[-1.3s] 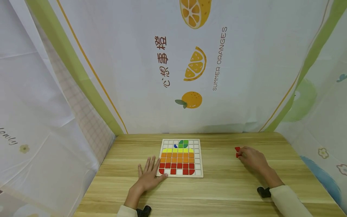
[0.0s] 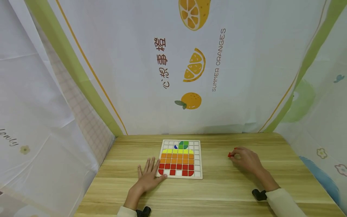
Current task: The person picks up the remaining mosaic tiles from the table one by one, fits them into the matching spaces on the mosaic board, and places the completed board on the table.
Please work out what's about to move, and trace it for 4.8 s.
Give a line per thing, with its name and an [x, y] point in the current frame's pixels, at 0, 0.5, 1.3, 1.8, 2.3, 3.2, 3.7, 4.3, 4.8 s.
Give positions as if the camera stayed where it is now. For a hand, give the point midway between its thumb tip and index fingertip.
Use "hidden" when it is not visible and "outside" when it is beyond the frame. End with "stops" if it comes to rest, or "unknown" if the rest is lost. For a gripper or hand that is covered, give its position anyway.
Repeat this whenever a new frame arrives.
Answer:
red square mosaic tile: [230, 155] [220, 156] [203, 158] [192, 161] [181, 166] [168, 172] stops
right hand: [229, 159] [219, 159] [202, 162] [190, 165] [179, 169] [165, 175] [166, 175] [167, 176] [177, 170]

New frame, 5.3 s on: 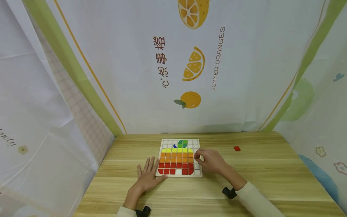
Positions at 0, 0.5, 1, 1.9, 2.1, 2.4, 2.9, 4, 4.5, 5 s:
red square mosaic tile: [237, 148] [237, 148] [237, 148] [237, 149] [237, 149] [237, 149] [232, 148] [213, 151] [205, 154] [195, 161]
right hand: [194, 161] [213, 156] [229, 149] [235, 152] [235, 152] [235, 153] [229, 153] [211, 154] [203, 158] [193, 165]

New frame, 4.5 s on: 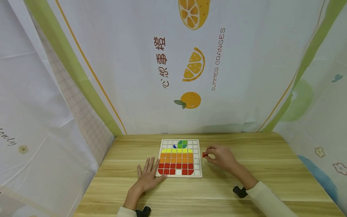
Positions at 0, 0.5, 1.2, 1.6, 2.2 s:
red square mosaic tile: [205, 154] [195, 162] [181, 169] [178, 171] hidden
right hand: [203, 158] [193, 165] [179, 172] [176, 175] unknown

